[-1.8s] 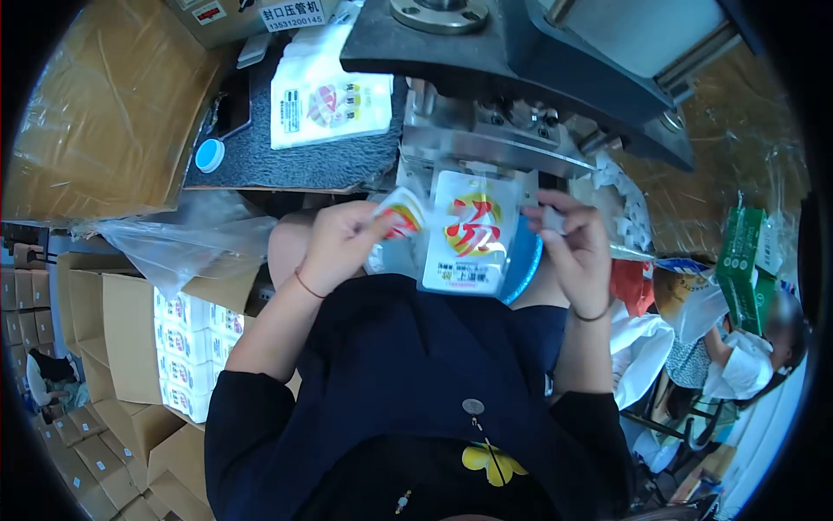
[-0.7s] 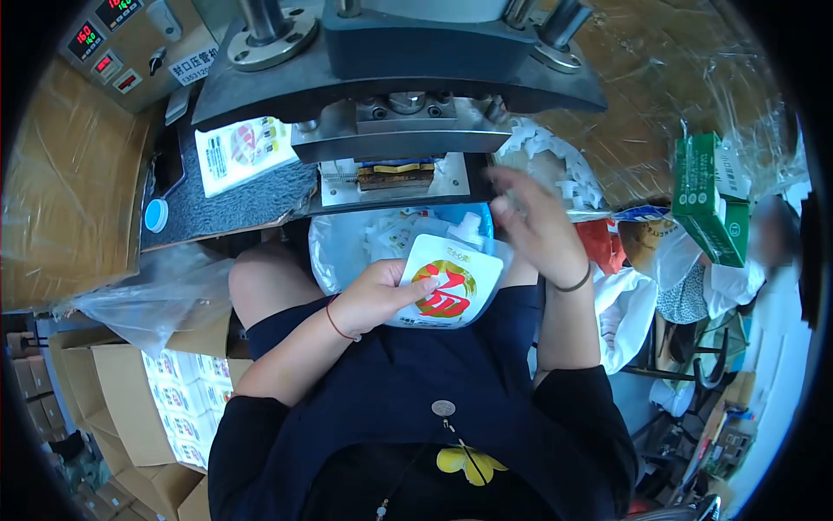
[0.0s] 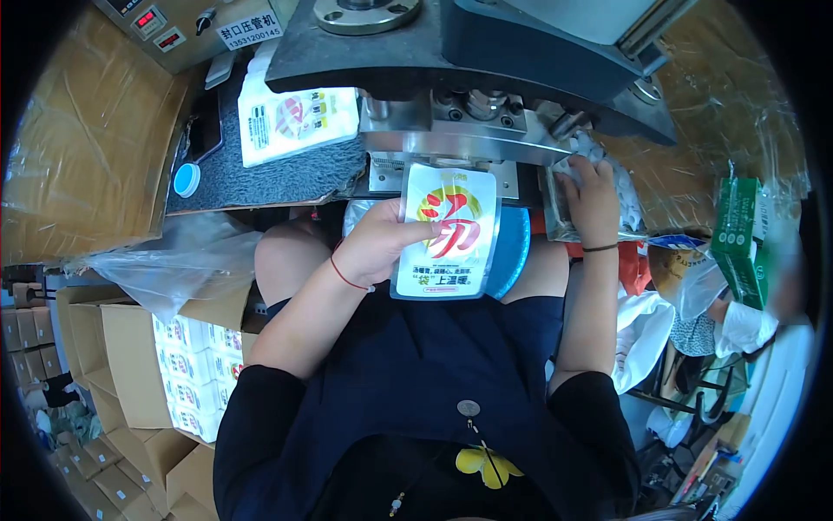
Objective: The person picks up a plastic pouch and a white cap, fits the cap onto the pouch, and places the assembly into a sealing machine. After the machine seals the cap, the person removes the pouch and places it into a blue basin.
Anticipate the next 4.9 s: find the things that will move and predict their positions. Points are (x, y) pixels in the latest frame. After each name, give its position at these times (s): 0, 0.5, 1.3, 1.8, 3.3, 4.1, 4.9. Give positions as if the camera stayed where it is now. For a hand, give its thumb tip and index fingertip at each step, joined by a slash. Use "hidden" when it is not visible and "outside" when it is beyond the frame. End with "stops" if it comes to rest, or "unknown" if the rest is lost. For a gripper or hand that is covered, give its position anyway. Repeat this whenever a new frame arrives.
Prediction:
printed plastic pouch: (298, 121) (304, 164) (487, 298) (486, 292) (447, 231) hidden hidden
printed plastic pouch: hidden (298, 116) (298, 116) (298, 116) (301, 129) (482, 284) (447, 233)
printed plastic pouch: hidden hidden hidden hidden hidden (292, 127) (307, 169)
left hand: (441, 228)/(449, 216) (337, 203)/(333, 164) (465, 286)/(474, 296) (470, 283)/(484, 291) (330, 160)/(315, 120) (474, 293)/(485, 289) (339, 203)/(336, 169)
right hand: (565, 177)/(574, 161) (589, 180)/(593, 168) (523, 269)/(522, 251) (534, 257)/(520, 247) (599, 177)/(610, 162) (508, 230)/(500, 218) (594, 199)/(598, 180)

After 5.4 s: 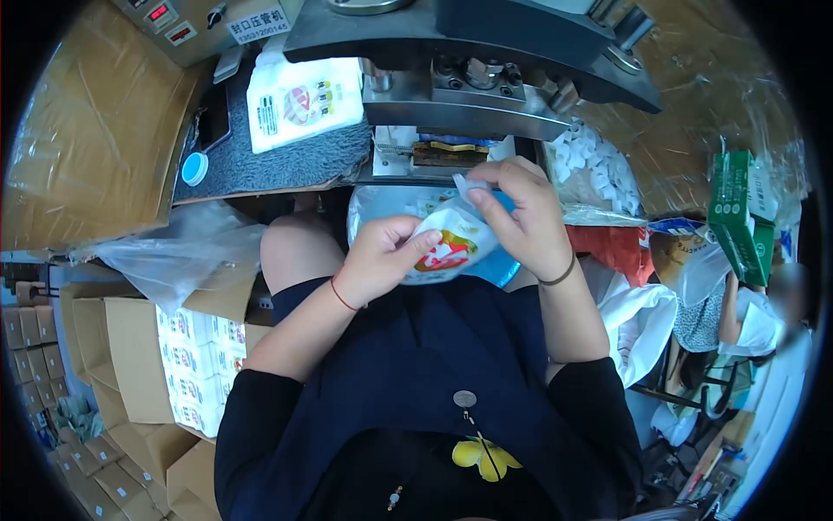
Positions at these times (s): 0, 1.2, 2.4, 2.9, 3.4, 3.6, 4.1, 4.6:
printed plastic pouch: (449, 244) (443, 210) hidden hidden hidden hidden hidden hidden
printed plastic pouch: (305, 104) (351, 182) (447, 215) (447, 215) hidden hidden hidden hidden
printed plastic pouch: hidden (301, 106) (300, 111) (424, 220) (473, 252) (487, 263) (449, 213) (449, 213)
printed plastic pouch: hidden hidden hidden (305, 107) (305, 107) (305, 107) (305, 107) (338, 170)
white spout cap: hidden hidden hidden (487, 201) (494, 191) (510, 210) hidden hidden
left hand: (435, 240)/(438, 242) (338, 189)/(340, 177) (332, 141)/(319, 104) (410, 222)/(405, 221) (468, 250)/(467, 253) (480, 262)/(488, 266) (405, 170)/(395, 158) (330, 183)/(332, 178)
right hand: (475, 195)/(479, 185) (519, 195)/(517, 182) (578, 168)/(582, 146) (484, 212)/(485, 190) (500, 190)/(502, 187) (511, 198)/(506, 197) (565, 172)/(567, 158) (532, 190)/(534, 173)

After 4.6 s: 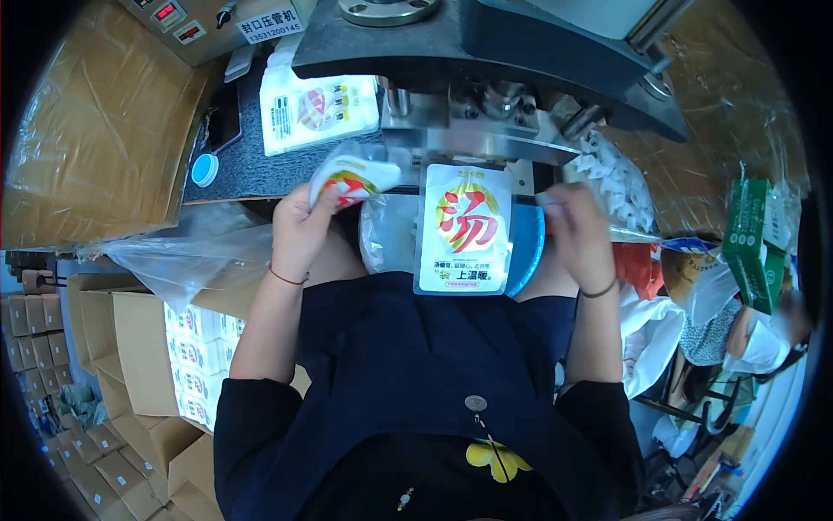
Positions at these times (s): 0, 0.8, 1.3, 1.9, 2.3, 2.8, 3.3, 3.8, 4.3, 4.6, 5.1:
printed plastic pouch: (351, 180) (496, 277) (463, 234) (453, 251) (453, 251) hidden hidden hidden hidden hidden hidden
printed plastic pouch: (319, 111) (319, 111) (319, 111) (329, 159) (447, 228) (504, 280) (462, 234) (437, 239) (437, 239) hidden hidden
printed plastic pouch: hidden hidden hidden (317, 110) (317, 110) (317, 110) (317, 110) (304, 120) (377, 194) (461, 256) (501, 273)
white spout cap: (547, 202) (525, 229) (484, 163) hidden hidden hidden hidden hidden hidden hidden hidden
white spout cap: hidden hidden hidden (604, 196) (502, 201) (529, 227) hidden hidden hidden hidden hidden
white spout cap: hidden hidden hidden hidden hidden hidden hidden hidden (538, 203) (490, 194) (532, 230)
left hand: (343, 193)/(346, 187) (492, 275)/(502, 275) (462, 236)/(473, 224) (356, 187)/(352, 154) (430, 236)/(424, 234) (493, 277)/(500, 279) (441, 203)/(438, 187) (346, 112)/(323, 82) (350, 209)/(357, 198) (455, 252)/(454, 256) (489, 278)/(499, 275)
right hand: (549, 208)/(552, 191) (524, 220)/(527, 218) (591, 185)/(593, 171) (598, 190)/(606, 183) (491, 219)/(501, 203) (534, 223)/(530, 213) (579, 190)/(586, 170) (589, 186)/(589, 164) (547, 201)/(545, 194) (501, 197)/(500, 192) (533, 220)/(533, 216)

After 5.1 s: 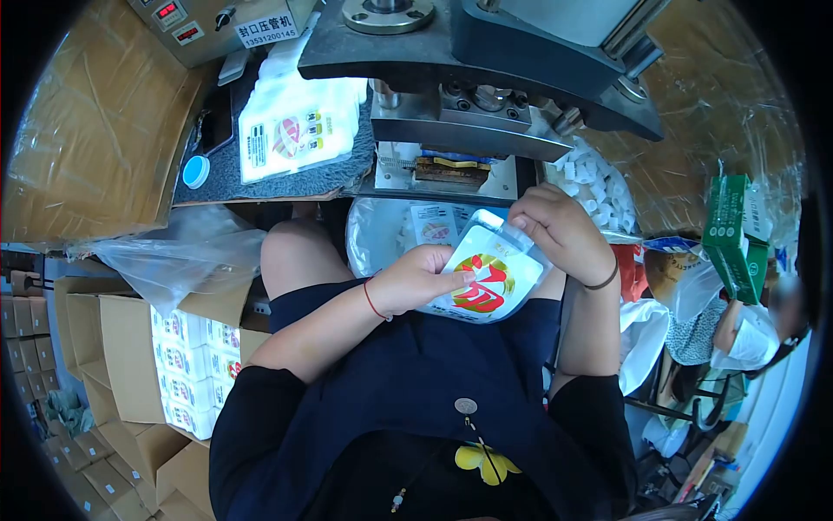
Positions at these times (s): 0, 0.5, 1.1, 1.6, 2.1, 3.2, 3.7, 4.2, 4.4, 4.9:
printed plastic pouch: (485, 272) (449, 227) (449, 227) hidden hidden hidden hidden hidden hidden hidden
printed plastic pouch: (297, 137) (297, 137) (348, 187) (470, 280) (447, 228) hidden hidden hidden hidden hidden
printed plastic pouch: hidden hidden (296, 137) (296, 137) hidden (479, 273) (449, 232) (449, 232) hidden hidden
printed plastic pouch: hidden hidden hidden hidden hidden (296, 136) (296, 136) (405, 224) (453, 255) (482, 276)
white spout cap: hidden hidden (515, 210) (494, 232) hidden hidden hidden hidden hidden hidden
white spout cap: hidden hidden hidden hidden hidden hidden hidden (504, 222) (487, 202) (508, 232)
left hand: (474, 277)/(484, 275) (446, 226)/(455, 215) (333, 205)/(336, 192) (467, 272)/(474, 275) (424, 193)/(419, 175) (468, 288)/(475, 284) (362, 156)/(336, 133) (388, 235)/(388, 238) (444, 251)/(438, 253) (470, 271)/(471, 276)
right hand: (516, 220)/(516, 217) (567, 202)/(567, 182) (526, 214)/(525, 199) (497, 227)/(492, 216) (576, 201)/(580, 187) (550, 198)/(551, 181) (579, 192)/(587, 181) (491, 232)/(505, 208) (478, 209)/(490, 202) (501, 225)/(512, 221)

